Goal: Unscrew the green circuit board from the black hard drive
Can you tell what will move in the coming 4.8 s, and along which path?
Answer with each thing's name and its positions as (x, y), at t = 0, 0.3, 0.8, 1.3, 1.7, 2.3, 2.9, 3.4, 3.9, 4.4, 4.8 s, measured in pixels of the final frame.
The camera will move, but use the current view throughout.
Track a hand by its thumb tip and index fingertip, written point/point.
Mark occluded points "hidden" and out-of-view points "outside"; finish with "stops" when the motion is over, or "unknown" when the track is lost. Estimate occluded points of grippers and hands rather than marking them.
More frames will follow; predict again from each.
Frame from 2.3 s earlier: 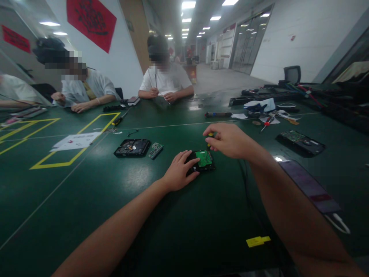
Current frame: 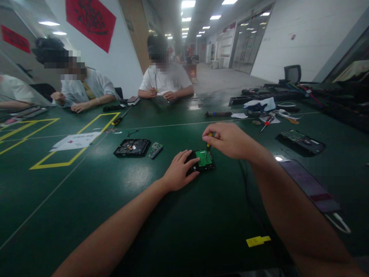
right hand: (206, 138)/(205, 140) (207, 139)/(203, 140) (205, 139)/(205, 142) (208, 138)/(206, 140) (210, 138)/(204, 137) (209, 139)/(202, 139) (210, 139)/(203, 142) (205, 139)/(206, 140) (200, 139)/(211, 140) (211, 147)/(204, 147) (204, 142)/(209, 137)

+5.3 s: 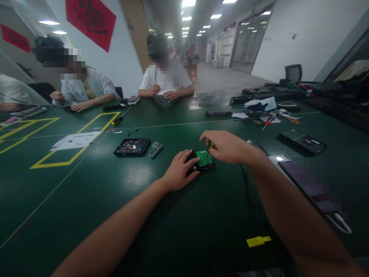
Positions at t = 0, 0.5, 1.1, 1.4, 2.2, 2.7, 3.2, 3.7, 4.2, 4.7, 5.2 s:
right hand: (211, 147)/(201, 141) (204, 144)/(208, 135) (209, 147)/(200, 142) (206, 144)/(206, 132) (206, 143)/(203, 135) (206, 138)/(203, 135) (210, 138)/(205, 137) (210, 135)/(209, 137) (209, 138)/(212, 138) (208, 136)/(208, 139) (209, 136)/(208, 138)

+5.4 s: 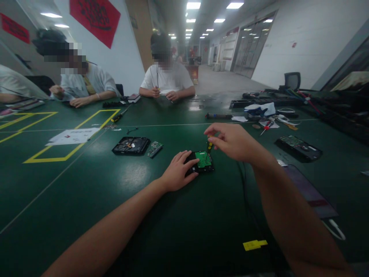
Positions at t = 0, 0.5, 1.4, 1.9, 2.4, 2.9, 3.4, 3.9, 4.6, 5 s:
right hand: (211, 138)/(205, 137) (212, 137)/(207, 138) (211, 136)/(211, 136) (211, 137)/(211, 138) (212, 137)/(210, 137) (211, 137)/(209, 137) (212, 138)/(207, 138) (210, 138)/(211, 138) (213, 137)/(209, 136) (209, 137)/(215, 138)

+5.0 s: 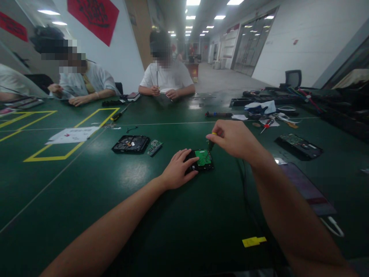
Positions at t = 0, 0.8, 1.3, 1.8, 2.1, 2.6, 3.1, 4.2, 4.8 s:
right hand: (208, 135)/(214, 136) (210, 137)/(205, 137) (209, 136)/(207, 136) (209, 135)/(206, 139) (209, 135)/(207, 136) (210, 137)/(209, 137) (208, 137)/(204, 137) (212, 136)/(206, 135) (208, 134)/(207, 138)

